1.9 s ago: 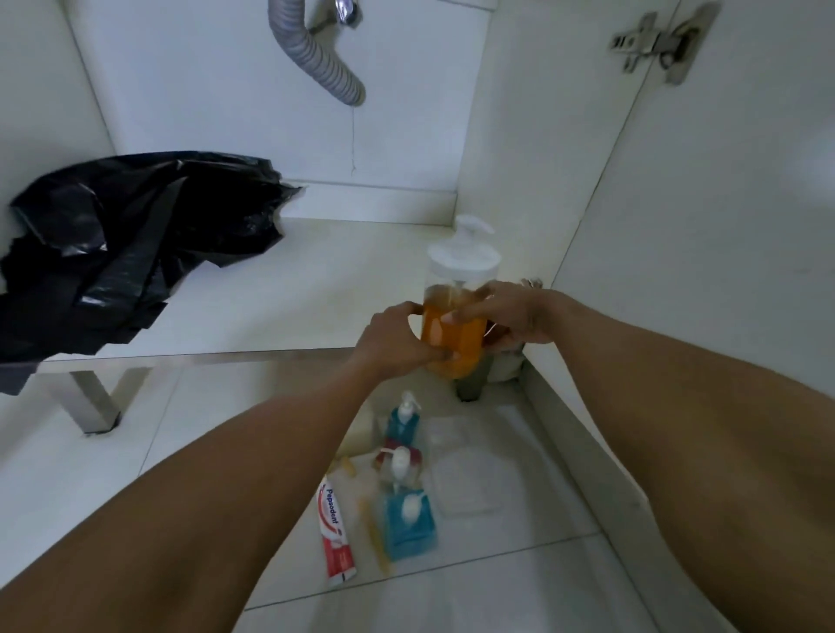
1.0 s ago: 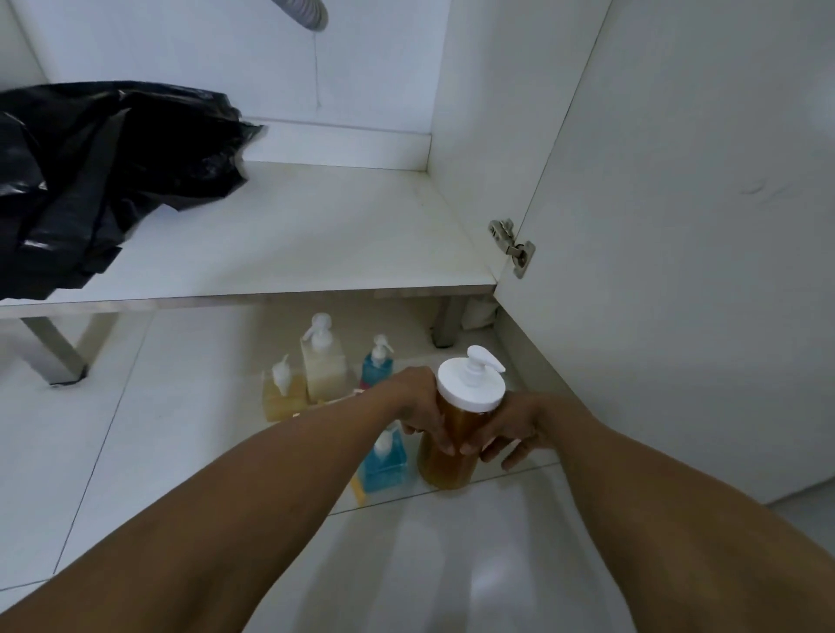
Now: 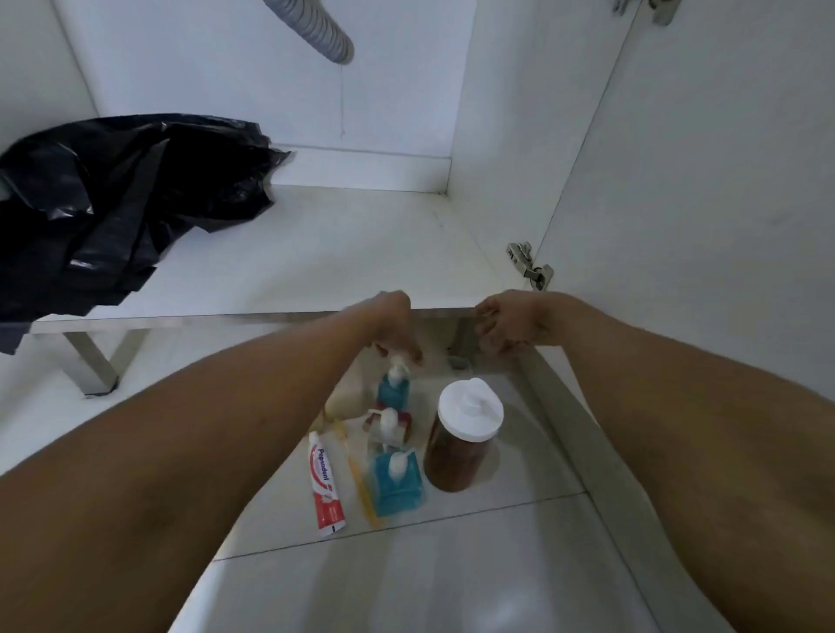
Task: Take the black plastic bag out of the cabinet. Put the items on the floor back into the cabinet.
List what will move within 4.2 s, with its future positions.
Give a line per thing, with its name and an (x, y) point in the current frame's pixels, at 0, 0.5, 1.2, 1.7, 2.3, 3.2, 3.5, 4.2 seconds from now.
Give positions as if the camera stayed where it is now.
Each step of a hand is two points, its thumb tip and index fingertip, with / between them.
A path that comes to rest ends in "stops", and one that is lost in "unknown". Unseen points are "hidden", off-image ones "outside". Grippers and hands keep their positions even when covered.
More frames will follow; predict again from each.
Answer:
black plastic bag bundle: (117, 209) (117, 209) (123, 213) (114, 262) (57, 383) (106, 511) (98, 522) (78, 477)
left hand: (423, 362)/(402, 332) (236, 225)/(191, 229) (115, 239)/outside (113, 291)/(120, 295) (36, 433)/(37, 318) (94, 485)/(18, 466) (88, 467)/(76, 424) (253, 385)/(240, 377)
right hand: (492, 347)/(473, 321) (303, 237)/(296, 213) (111, 192)/(165, 201) (86, 249)/(120, 237) (44, 416)/(58, 409) (67, 558)/(140, 441) (68, 552)/(113, 466) (284, 439)/(282, 431)

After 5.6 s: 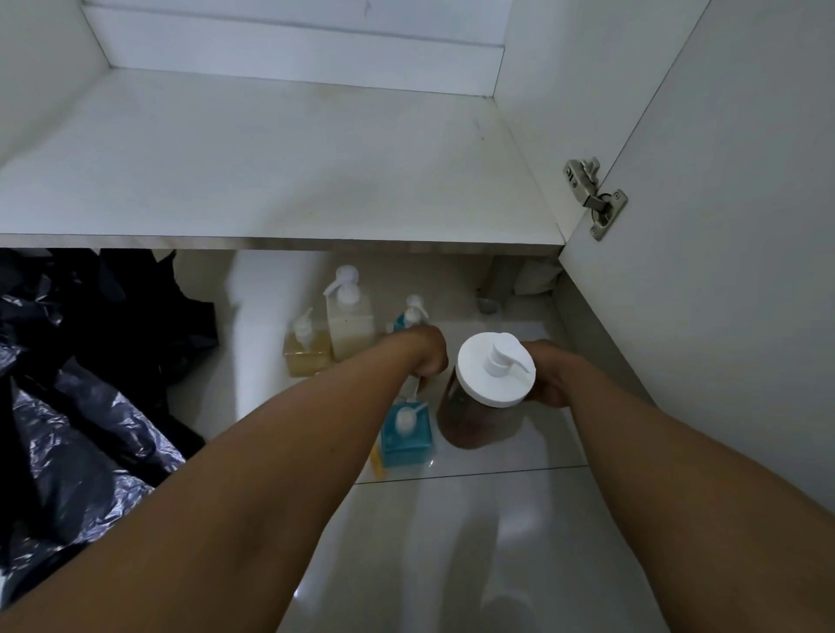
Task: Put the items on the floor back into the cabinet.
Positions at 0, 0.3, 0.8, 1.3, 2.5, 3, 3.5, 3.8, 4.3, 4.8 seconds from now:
clear plastic container: (502, 326) (496, 324) (481, 297) (298, 310) (123, 475) (59, 491) stops
red and white toothpaste tube: (323, 437) (323, 437) (323, 437) (323, 437) (323, 437) (323, 437) (321, 407) (325, 420) (331, 442) (244, 393)
yellow toothbrush: (377, 459) (377, 459) (377, 459) (377, 459) (377, 459) (377, 459) (377, 459) (359, 439) (333, 416) (354, 442)
left hand: (434, 355)/(428, 360) (461, 332)/(443, 343) (449, 252)/(437, 284) (285, 281)/(293, 280) (208, 410)/(188, 407) (314, 430)/(308, 424) (332, 452)/(328, 425) unknown
right hand: (488, 359)/(493, 369) (518, 322)/(512, 331) (511, 265)/(530, 270) (356, 280)/(366, 248) (275, 408)/(272, 377) (336, 399)/(337, 393) (339, 407)/(344, 401) (338, 407)/(344, 402) (329, 390)/(334, 375) (343, 407)/(343, 399)

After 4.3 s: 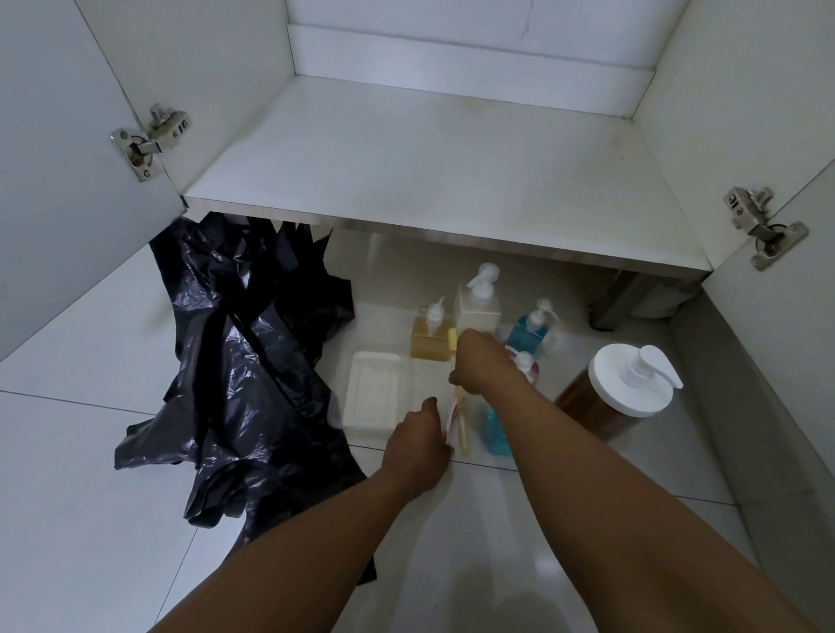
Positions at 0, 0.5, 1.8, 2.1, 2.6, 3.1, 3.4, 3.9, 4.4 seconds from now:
clear plastic container: (372, 393) (372, 393) (372, 393) (372, 393) (372, 393) (372, 393) (372, 393) (368, 403) (242, 139)
red and white toothpaste tube: (447, 420) (388, 361) (368, 374) (370, 386) (368, 399) (365, 391) (366, 390) (368, 397) (293, 208)
yellow toothbrush: (459, 395) (470, 425) (391, 377) (389, 378) (386, 382) (377, 383) (378, 385) (378, 386) (303, 190)
left hand: (448, 441)/(435, 407) (391, 372)/(387, 365) (371, 379)/(361, 365) (373, 396)/(367, 381) (375, 412)/(366, 347) (374, 400)/(354, 325) (373, 402)/(358, 331) (366, 397)/(356, 377) (294, 210)/(284, 208)
right hand: (456, 373)/(461, 360) (463, 391)/(459, 384) (396, 375)/(387, 361) (400, 376)/(384, 365) (388, 381)/(383, 364) (381, 380)/(388, 368) (380, 379)/(392, 369) (416, 384)/(424, 355) (365, 190)/(373, 164)

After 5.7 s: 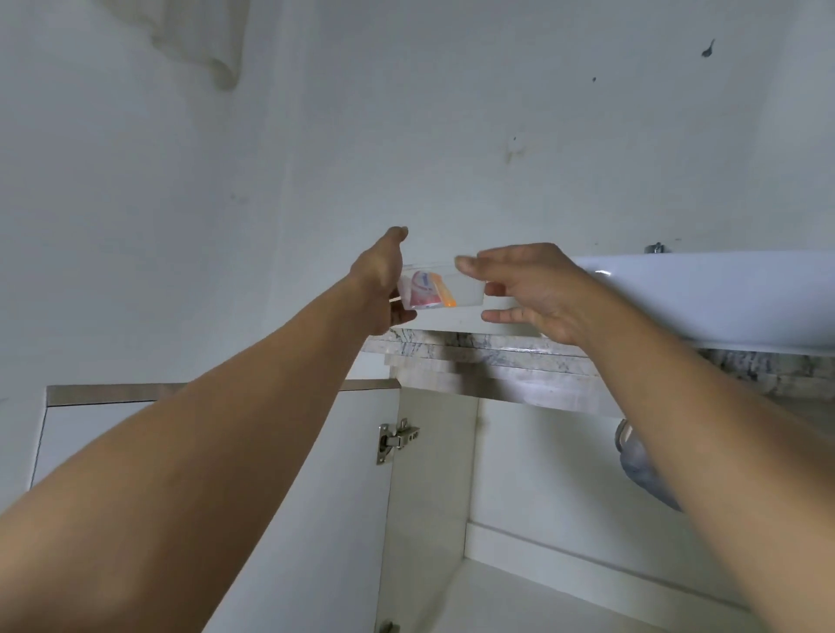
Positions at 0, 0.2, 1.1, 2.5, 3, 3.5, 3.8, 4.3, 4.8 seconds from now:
clear plastic container: (441, 287) (450, 302) (443, 316) hidden hidden hidden hidden hidden hidden
red and white toothpaste tube: (424, 290) (436, 303) (435, 318) hidden hidden hidden hidden hidden hidden
yellow toothbrush: (444, 291) (454, 304) (449, 321) hidden hidden hidden hidden hidden hidden
left hand: (407, 232)/(416, 264) (443, 260)/(428, 281) (419, 309)/(407, 294) outside outside outside outside outside outside
right hand: (454, 261)/(469, 267) (461, 285)/(483, 288) (476, 315)/(474, 302) outside unknown

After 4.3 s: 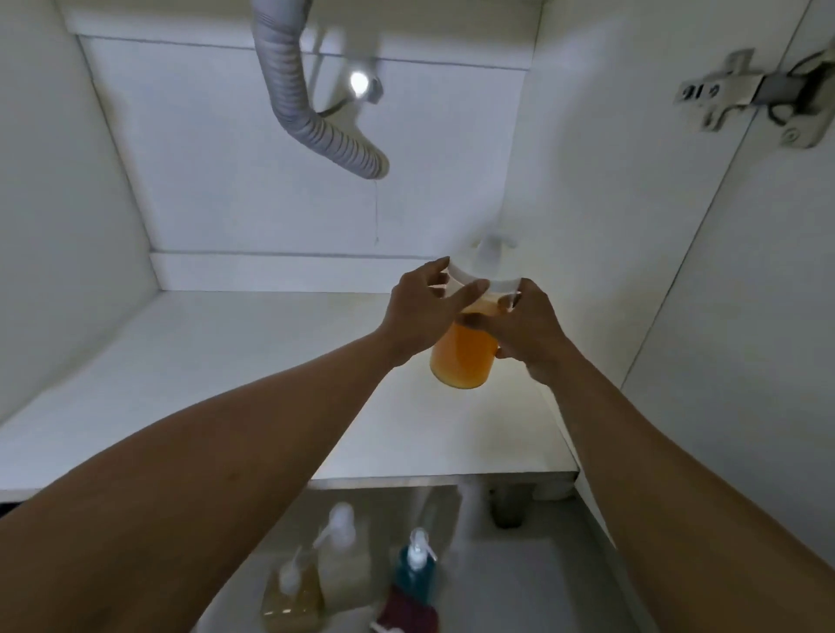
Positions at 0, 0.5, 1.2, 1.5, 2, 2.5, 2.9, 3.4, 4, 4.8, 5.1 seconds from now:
large amber pump bottle: (471, 324) (480, 306) (472, 274) (466, 272) (468, 264) (476, 268) stops
cream square pump bottle: (343, 564) (343, 564) (343, 564) (343, 564) (343, 564) (343, 564) (343, 564) (343, 564) (342, 559) (336, 609) (351, 509)
small yellow pump bottle: (291, 598) (291, 598) (291, 598) (291, 598) (291, 598) (291, 598) (291, 598) (291, 597) (292, 596) (257, 617) (262, 538)
left hand: (487, 276)/(463, 264) (429, 340)/(405, 321) (431, 341)/(407, 321) (431, 341)/(407, 321) (431, 342)/(407, 321) (422, 344)/(403, 328) (401, 401)/(391, 382) (347, 548)/(343, 508) (329, 616)/(268, 570) (289, 624)/(246, 564) (262, 529)/(251, 481)
right hand: (455, 312)/(491, 282) (463, 299)/(511, 282) (462, 265)/(506, 252) (467, 276)/(483, 241) (471, 268)/(481, 235) (452, 364)/(457, 346) (465, 410)/(473, 399) (435, 482)/(434, 480) (338, 586)/(340, 534) (339, 624)/(339, 541) (338, 509)/(352, 435)

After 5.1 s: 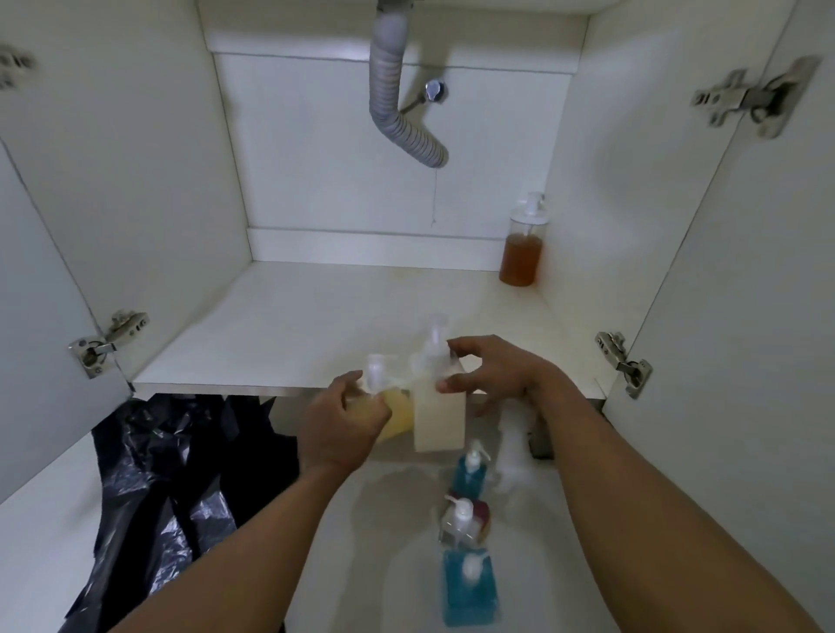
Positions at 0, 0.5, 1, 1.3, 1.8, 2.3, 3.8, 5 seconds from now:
cream square pump bottle: (438, 398) (511, 281) (532, 294) (533, 300) (534, 292) (528, 275) (528, 266) (528, 266)
small yellow pump bottle: (382, 407) (457, 302) (471, 311) (474, 311) (470, 306) (469, 305) (525, 302) (538, 292)
left hand: (386, 397)/(365, 378) (468, 293)/(442, 272) (476, 310)/(459, 291) (473, 310)/(459, 289) (465, 306)/(457, 286) (466, 304)/(455, 285) (480, 321)/(472, 319) (461, 365)/(460, 361)
right hand: (437, 387)/(438, 349) (508, 268)/(506, 252) (525, 285)/(548, 263) (529, 288)/(548, 268) (541, 289)/(542, 276) (542, 277)/(538, 258) (532, 299)/(542, 283) (524, 362)/(523, 357)

